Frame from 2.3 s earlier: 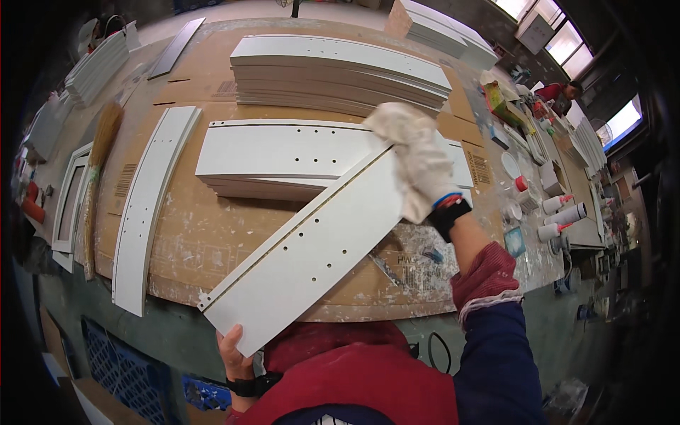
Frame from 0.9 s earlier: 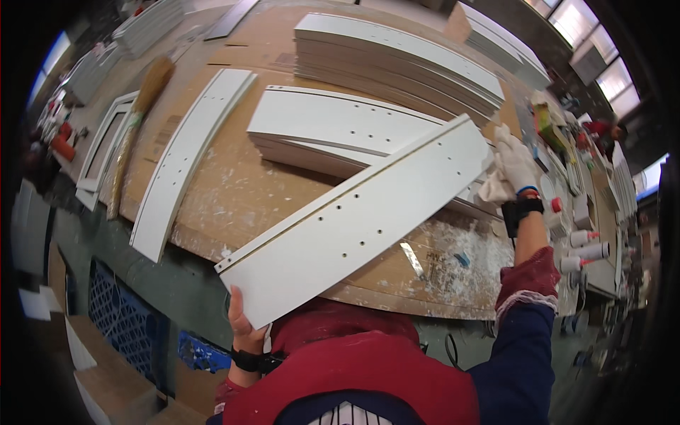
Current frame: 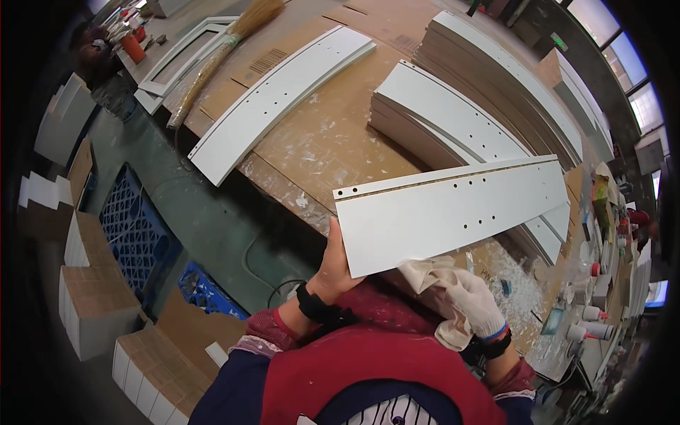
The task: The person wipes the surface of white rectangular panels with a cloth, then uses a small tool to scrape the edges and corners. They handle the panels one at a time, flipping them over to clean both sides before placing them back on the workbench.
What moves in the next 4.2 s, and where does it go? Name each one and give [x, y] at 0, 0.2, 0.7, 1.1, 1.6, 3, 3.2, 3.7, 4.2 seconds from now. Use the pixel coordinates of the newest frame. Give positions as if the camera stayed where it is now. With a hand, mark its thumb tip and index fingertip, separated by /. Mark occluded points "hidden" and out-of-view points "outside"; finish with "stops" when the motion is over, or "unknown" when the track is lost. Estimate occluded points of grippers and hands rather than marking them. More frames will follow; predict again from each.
white rectangular panel: [465, 207] [463, 204] [478, 202] [472, 174] [454, 194] [440, 209] [454, 215] [477, 257] [446, 203]
beige cloth: [436, 289] [433, 283] [434, 280] [373, 180] [482, 146] [382, 308] [454, 294] [471, 295] [544, 245]
left hand: [325, 215]/[377, 208] [333, 253]/[334, 194] [360, 230]/[377, 214] [352, 244]/[353, 207] [342, 265]/[348, 233] [347, 255]/[355, 229] [354, 269]/[360, 240] [366, 309]/[382, 288] [337, 270]/[339, 238]
right hand: [432, 296]/[423, 279] [440, 250]/[426, 239] [448, 262]/[430, 240] [397, 252]/[411, 208] [496, 157]/[492, 131] [422, 320]/[404, 303] [484, 283]/[472, 261] [520, 248]/[495, 229] [570, 244]/[568, 235]

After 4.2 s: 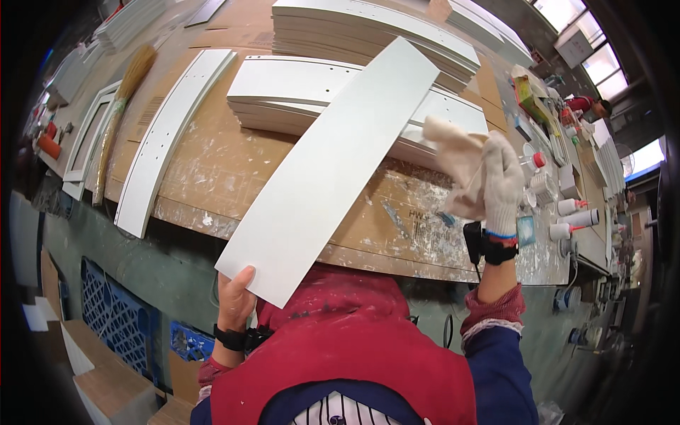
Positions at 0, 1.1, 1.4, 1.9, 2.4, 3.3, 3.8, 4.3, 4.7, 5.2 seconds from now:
white rectangular panel: [331, 165] [353, 145] [361, 150] [368, 163] [374, 169] [372, 169] [373, 170] [366, 173] [391, 185] [350, 169]
beige cloth: [462, 159] [472, 119] stops
small blue sanding block: [446, 219] [446, 218] [422, 237] [344, 290] [339, 288] [342, 288] [392, 253] [429, 223] stops
left hand: [251, 269]/[247, 240] [299, 257]/[300, 234] [306, 251]/[311, 233] [313, 251]/[317, 231] [316, 253]/[320, 228] [316, 253]/[321, 228] [315, 253]/[317, 228] [304, 259]/[303, 231] [292, 279]/[298, 254] [228, 285]/[246, 267]
right hand: [488, 144]/[485, 137] [444, 224]/[459, 208] [422, 248]/[424, 233] [340, 296]/[342, 288] [338, 293]/[342, 290] [338, 294]/[347, 293] [351, 286]/[357, 285] [441, 227]/[458, 205] [407, 165]/[394, 161] [364, 182]/[353, 165]

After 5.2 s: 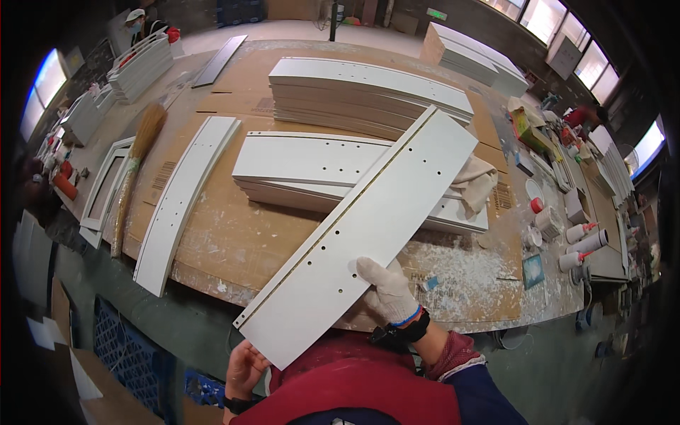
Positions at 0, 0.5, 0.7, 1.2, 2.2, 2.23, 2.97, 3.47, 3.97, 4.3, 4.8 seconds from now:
white rectangular panel: [356, 236] [228, 196] [176, 199] [186, 201] [178, 201] stops
white rectangular panel: [335, 159] [335, 159] [335, 159] [335, 159] [349, 167] [350, 167] [361, 203] [352, 222] [341, 233] [336, 225] [303, 249]
beige cloth: [476, 183] [476, 183] [476, 183] [476, 183] [431, 160] [427, 159] [304, 235] [375, 174] [363, 175] [296, 208] [232, 289]
left hand: [243, 345]/[260, 329] [192, 323]/[189, 302] [157, 299]/[154, 282] [151, 277]/[157, 271] [252, 175]/[244, 171] [249, 179]/[241, 173] [239, 260]/[251, 247] [249, 301]/[255, 279] [259, 301]/[263, 275] [262, 310]/[263, 276] [220, 298]/[251, 275]
right hand: [363, 259]/[354, 241] [265, 241]/[258, 237] [292, 255]/[285, 251] [341, 255]/[334, 251] [433, 181]/[444, 166] [429, 181]/[441, 166] [326, 266]/[318, 254] [383, 203]/[383, 195] [358, 202]/[348, 195] [316, 241]/[312, 232] [252, 323]/[247, 315]

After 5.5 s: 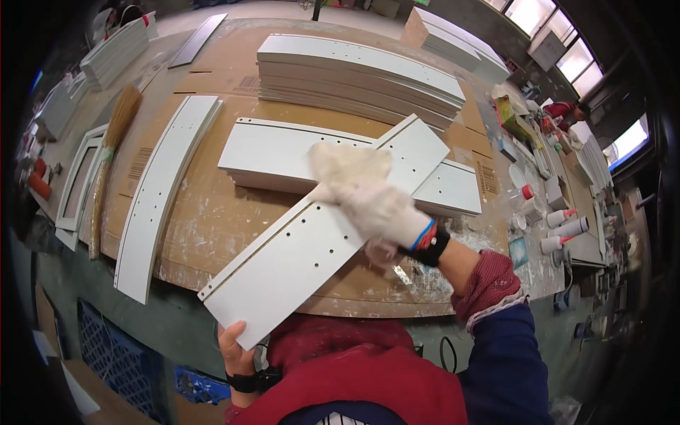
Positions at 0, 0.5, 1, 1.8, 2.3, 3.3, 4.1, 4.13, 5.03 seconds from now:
white rectangular panel: [319, 234] [313, 232] [315, 231] [315, 231] [313, 232] [322, 241] [304, 257] [301, 262] [289, 264]
beige cloth: [348, 172] [432, 165] [435, 172] [452, 178] stops
small blue sanding block: [426, 267] [426, 267] [426, 267] [426, 267] [423, 264] [418, 101] [221, 255] [209, 275] [279, 239]
left hand: [242, 325]/[236, 291] [221, 326]/[191, 302] [212, 322]/[195, 293] [224, 318]/[231, 298] [223, 329]/[229, 310] [234, 336]/[236, 316] [253, 331]/[249, 302] [254, 330]/[250, 302] [230, 334]/[211, 306]
right hand: [359, 208]/[351, 199] [431, 137]/[432, 137] [436, 134]/[436, 133] [462, 180]/[465, 164] [427, 272]/[423, 259] [417, 106]/[417, 92] [237, 247]/[215, 239] [216, 273]/[194, 268] [296, 233]/[275, 207]

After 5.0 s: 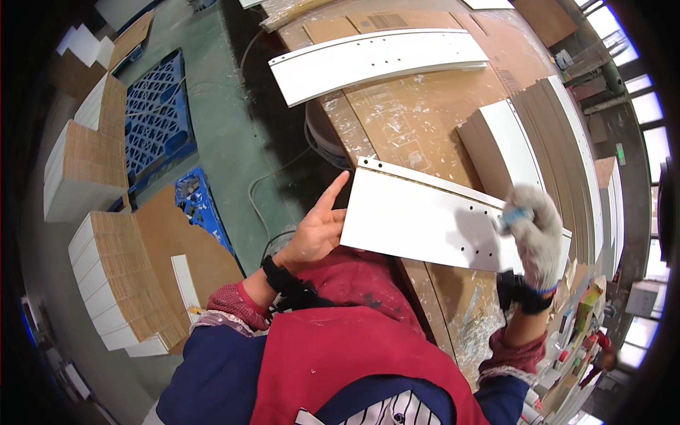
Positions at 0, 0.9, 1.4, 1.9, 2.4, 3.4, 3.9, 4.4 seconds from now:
white rectangular panel: [462, 228] [502, 212] [471, 178] [473, 178] [482, 181] [457, 196] [463, 186] [465, 176]
beige cloth: [566, 296] [566, 296] [566, 296] [552, 287] [470, 172] [537, 150] [431, 257] [463, 261]
small blue sanding block: [512, 218] [484, 332] stops
left hand: [348, 217]/[349, 177] [359, 191]/[366, 173] [340, 175]/[357, 174] [359, 220]/[371, 202] [353, 221]/[363, 200] [355, 215]/[362, 194] [347, 190]/[363, 188] [341, 191]/[354, 186]
right hand: [515, 225]/[516, 193] [489, 332]/[491, 325] [490, 328]/[495, 322] [550, 281]/[567, 273] [459, 220]/[455, 199] [517, 166]/[520, 145] [418, 298]/[413, 282] [464, 305]/[475, 305]

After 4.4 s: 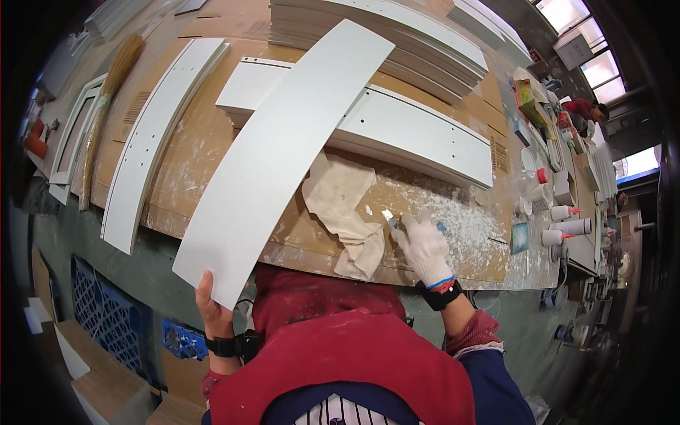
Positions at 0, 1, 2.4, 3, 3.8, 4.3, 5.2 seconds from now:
white rectangular panel: [278, 149] [281, 149] [290, 164] stops
thin metal scraper blade: [391, 221] [324, 118] [392, 61] [422, 59] [407, 53] [387, 59] [411, 54]
left hand: [203, 270]/[213, 253] [207, 279]/[210, 255] [182, 299]/[190, 275] [179, 292]/[189, 271] stops
right hand: [396, 235]/[406, 224] [352, 135]/[344, 132] [410, 72]/[410, 68] [426, 69]/[426, 68] [411, 67]/[410, 65] [402, 75]/[397, 71] [417, 64]/[421, 65]

